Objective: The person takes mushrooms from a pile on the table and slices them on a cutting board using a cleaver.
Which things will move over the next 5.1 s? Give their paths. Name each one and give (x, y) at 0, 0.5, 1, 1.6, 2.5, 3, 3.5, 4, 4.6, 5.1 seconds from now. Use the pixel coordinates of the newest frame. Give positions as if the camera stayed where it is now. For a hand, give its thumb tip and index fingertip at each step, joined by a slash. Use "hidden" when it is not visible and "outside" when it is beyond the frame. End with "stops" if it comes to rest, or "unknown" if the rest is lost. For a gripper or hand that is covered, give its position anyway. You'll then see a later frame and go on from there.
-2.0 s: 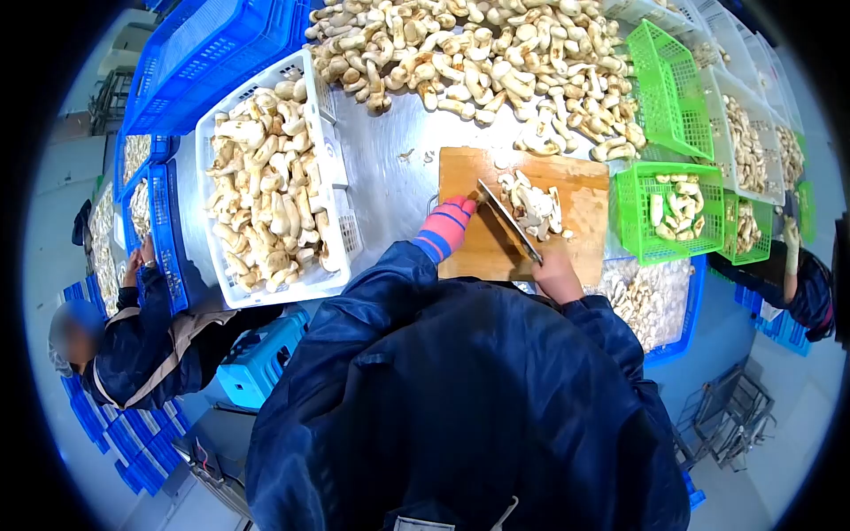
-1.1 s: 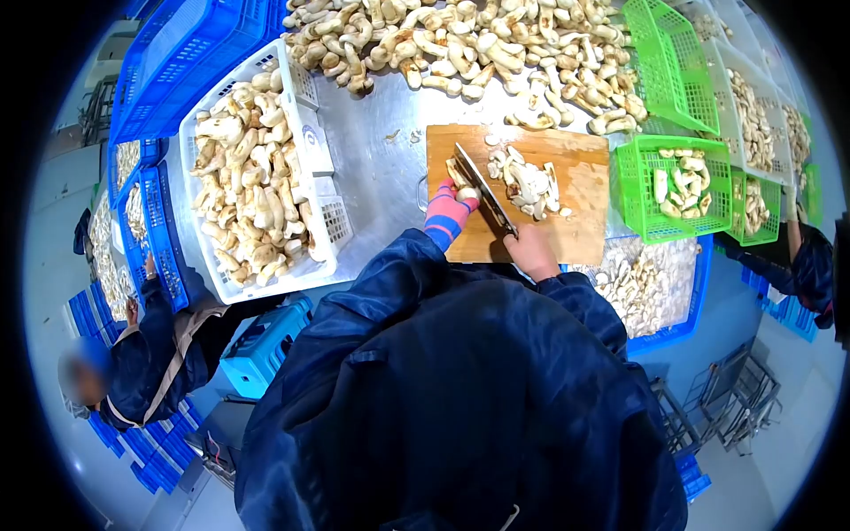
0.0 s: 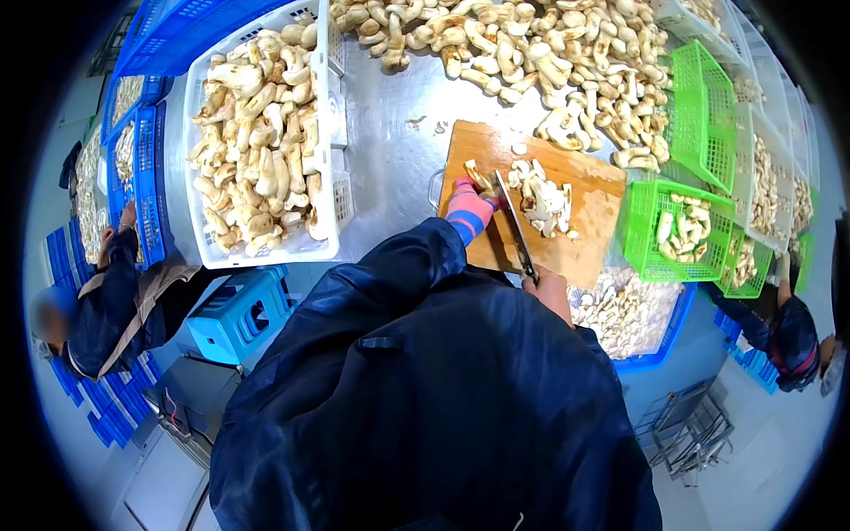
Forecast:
steel cleaver: (514, 226) (518, 177) (529, 180) (520, 208) (530, 206) (597, 228) (523, 226) (521, 206) (522, 218) (552, 205)
pale mushroom: (479, 179) (480, 201) (331, 138) (478, 183) (256, 150) hidden hidden hidden hidden hidden
small mushroom piece: hidden hidden hidden hidden hidden (508, 173) (495, 187) (493, 184) (490, 180) (506, 164)
left hand: (493, 201)/(475, 185) (469, 221)/(485, 195) (345, 148)/(351, 131) (469, 196)/(473, 178) (271, 168)/(253, 146) (502, 175)/(498, 163) (499, 193)/(491, 188) (495, 190)/(488, 187) (491, 189)/(486, 188) (513, 193)/(509, 194)
right hand: (529, 277)/(528, 268) (529, 226)/(530, 232) (535, 231)/(540, 229) (541, 259)/(545, 259) (547, 256)/(549, 246) (581, 280)/(579, 285) (538, 277)/(537, 269) (531, 259)/(534, 257) (534, 267)/(535, 266) (552, 259)/(551, 259)

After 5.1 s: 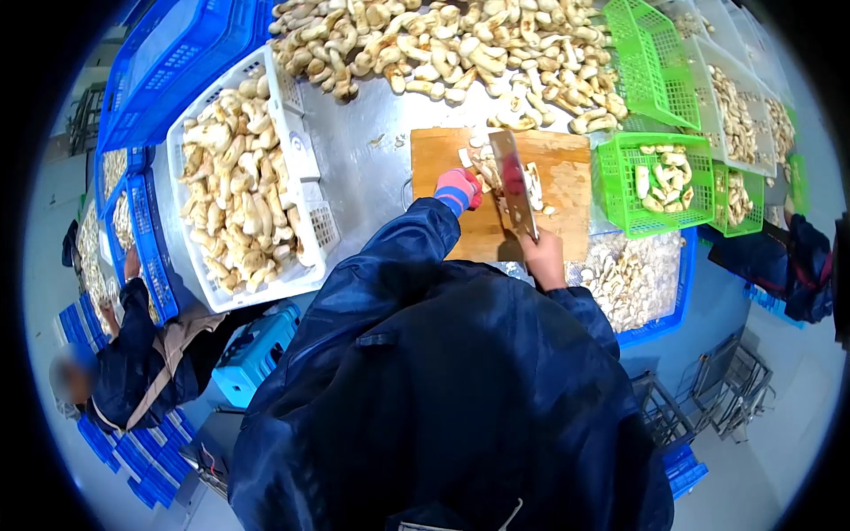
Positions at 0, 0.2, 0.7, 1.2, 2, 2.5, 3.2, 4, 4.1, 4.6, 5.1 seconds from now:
steel cleaver: (514, 185) (561, 197) (572, 200) (492, 196) (488, 215) (479, 199) (482, 221) (480, 190) (499, 185) (492, 189) (489, 206)
pale mushroom: (502, 121) (501, 121) (487, 150) (439, 197) (460, 198) (460, 200) (455, 202) (460, 204) (460, 205) (447, 202) (455, 194)
left hand: (480, 184)/(477, 186) (508, 147)/(500, 138) (467, 158)/(481, 146) (438, 197)/(429, 184) (466, 197)/(463, 199) (466, 197)/(464, 197) (461, 199)/(459, 193) (460, 203)/(459, 199) (457, 203)/(461, 197) (454, 206)/(447, 201) (456, 200)/(446, 197)
right hand: (526, 235)/(526, 236) (557, 249)/(556, 255) (561, 254)/(556, 269) (512, 240)/(515, 251) (521, 256)/(525, 256) (509, 242)/(511, 244) (513, 271)/(515, 266) (508, 234)/(508, 236) (518, 232)/(516, 232) (517, 235)/(520, 234) (514, 251)/(521, 256)

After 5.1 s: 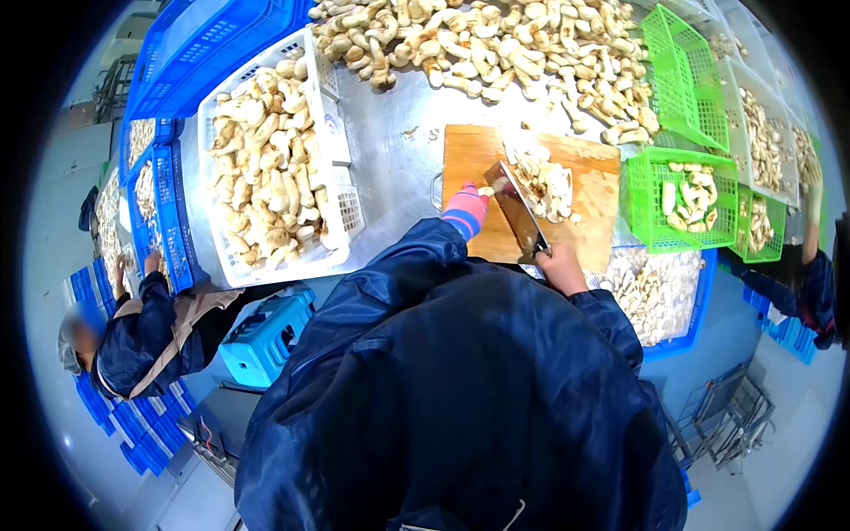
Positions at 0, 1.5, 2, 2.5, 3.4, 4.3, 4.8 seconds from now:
steel cleaver: (517, 207) (525, 183) (503, 190) (493, 199) (526, 178) (575, 200) (502, 212)
pale mushroom: hidden (453, 105) (484, 190) (476, 195) (489, 195) hidden hidden
pale mushroom: hidden (536, 114) (536, 114) (536, 114) (536, 114) (492, 176) (473, 213)
left hand: (485, 197)/(475, 194) (452, 109)/(451, 102) (491, 206)/(482, 191) (485, 197)/(482, 195) (490, 191)/(477, 192) (515, 162)/(517, 157) (478, 193)/(479, 181)
right hand: (538, 254)/(544, 260) (542, 231)/(546, 221) (521, 234)/(524, 237) (524, 247)/(530, 242) (538, 225)/(539, 230) (568, 258)/(561, 268) (529, 265)/(534, 264)

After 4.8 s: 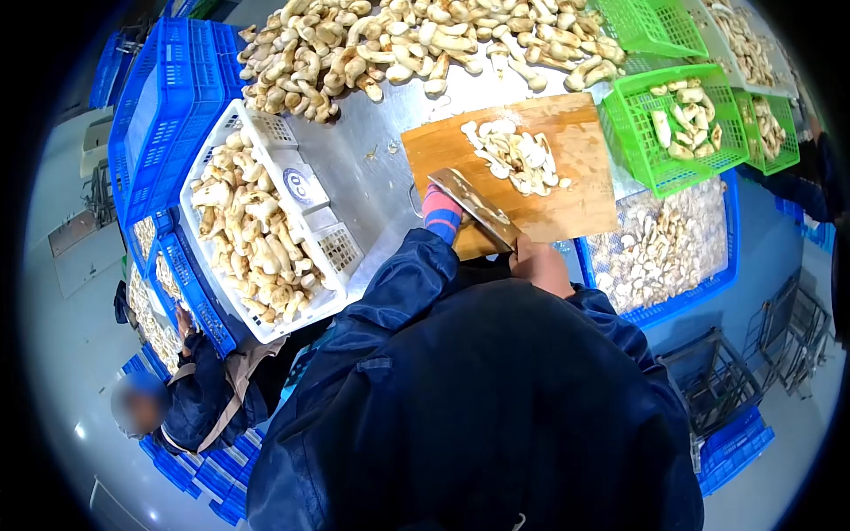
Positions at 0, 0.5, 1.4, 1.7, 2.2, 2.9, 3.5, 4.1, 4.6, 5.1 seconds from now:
steel cleaver: (474, 208) (482, 206) (505, 185) (480, 159) (483, 164) (489, 181) (504, 181) (474, 189) (463, 206) (459, 202)
pale mushroom: (461, 210) (458, 206) (469, 187) (475, 177) (251, 232) hidden hidden hidden hidden hidden
pale mushroom: hidden hidden hidden hidden hidden (343, 98) (402, 131) (449, 187) (446, 199) (443, 198)
left hand: (457, 189)/(455, 176) (458, 186)/(444, 184) (470, 186)/(461, 170) (482, 190)/(465, 171) (260, 236)/(242, 234) (331, 128)/(322, 124) (382, 143)/(395, 136) (445, 187)/(435, 182) (440, 184)/(448, 178) (447, 188)/(444, 176)
right hand: (518, 255)/(524, 252) (522, 257)/(526, 259) (546, 227)/(551, 229) (516, 204)/(521, 202) (516, 206)/(528, 204) (526, 218)/(530, 206) (537, 222)/(542, 219) (514, 229)/(523, 226) (514, 252)/(518, 241) (502, 236)/(503, 230)

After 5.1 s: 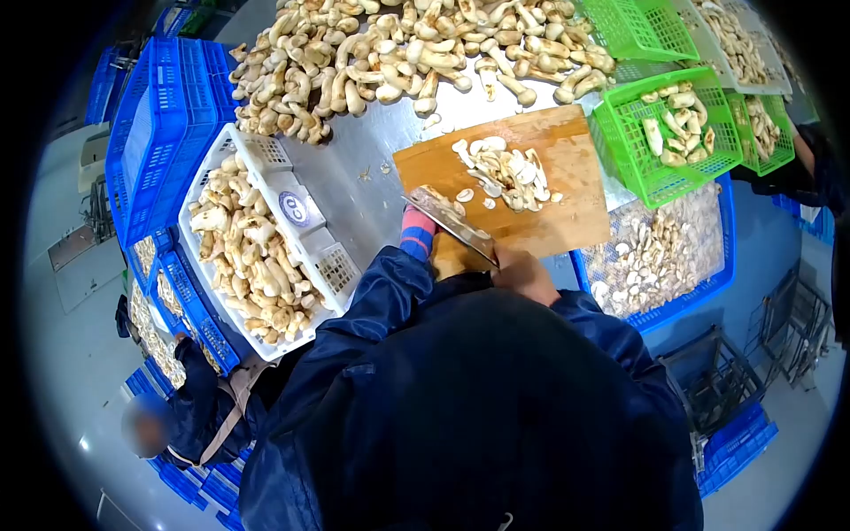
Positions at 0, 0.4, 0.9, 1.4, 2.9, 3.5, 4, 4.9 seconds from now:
steel cleaver: (450, 223) (442, 212) (472, 182) (477, 202) (471, 183) (445, 195) (465, 235) (439, 191)
pale mushroom: (355, 98) (355, 98) (355, 98) (355, 98) (326, 129) (442, 200) stops
left hand: (440, 206)/(437, 194) (436, 197)/(432, 197) (424, 214)/(432, 203) (443, 216)/(436, 201) (338, 130)/(338, 140) (453, 216)/(431, 201) (452, 213)/(453, 205) (449, 215)/(447, 210)
right hand: (492, 255)/(494, 249) (485, 249)/(487, 243) (503, 226)/(504, 219) (514, 242)/(520, 243) (505, 224)/(509, 215) (485, 230)/(489, 225) (516, 280)/(519, 272) (485, 230)/(485, 227)

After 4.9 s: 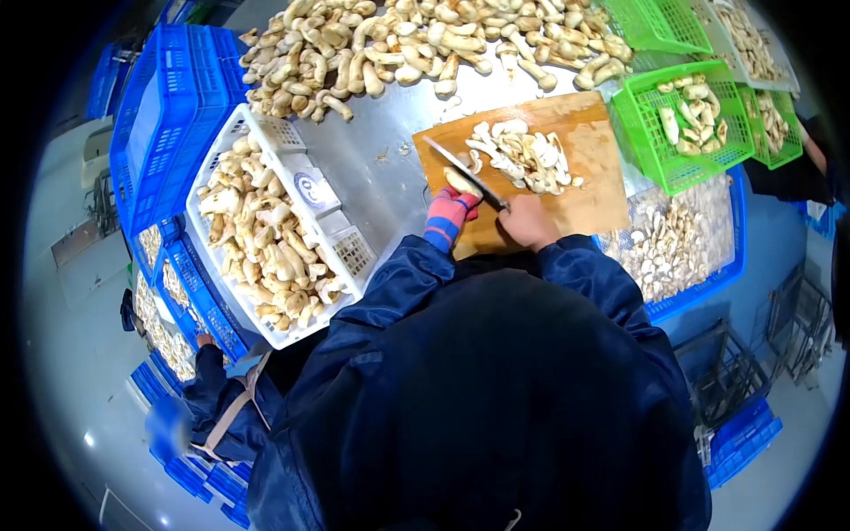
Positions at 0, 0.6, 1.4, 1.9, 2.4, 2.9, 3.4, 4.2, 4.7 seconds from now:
steel cleaver: (464, 171) (499, 165) (497, 165) (489, 182) (481, 194) (495, 198) (494, 200) (483, 186) (476, 179)
pale mushroom: (462, 183) (216, 254) hidden hidden hidden hidden hidden hidden hidden
curved pale mushroom: (337, 106) (337, 106) (333, 109) (465, 195) (466, 192) (469, 185) (470, 182) (464, 178) (463, 184)
left hand: (471, 196)/(469, 192) (233, 262)/(248, 234) (349, 114)/(344, 113) (456, 189)/(449, 181) (471, 195)/(458, 196) (477, 199)/(461, 192) (484, 198)/(469, 191) (478, 196)/(468, 190) (477, 195)/(464, 190)
right hand: (510, 211)/(510, 208) (532, 207)/(533, 199) (527, 212)/(525, 195) (525, 224)/(527, 222) (522, 234)/(523, 229) (532, 239)/(532, 232) (533, 242)/(530, 233) (524, 231)/(528, 226) (515, 220)/(522, 214)

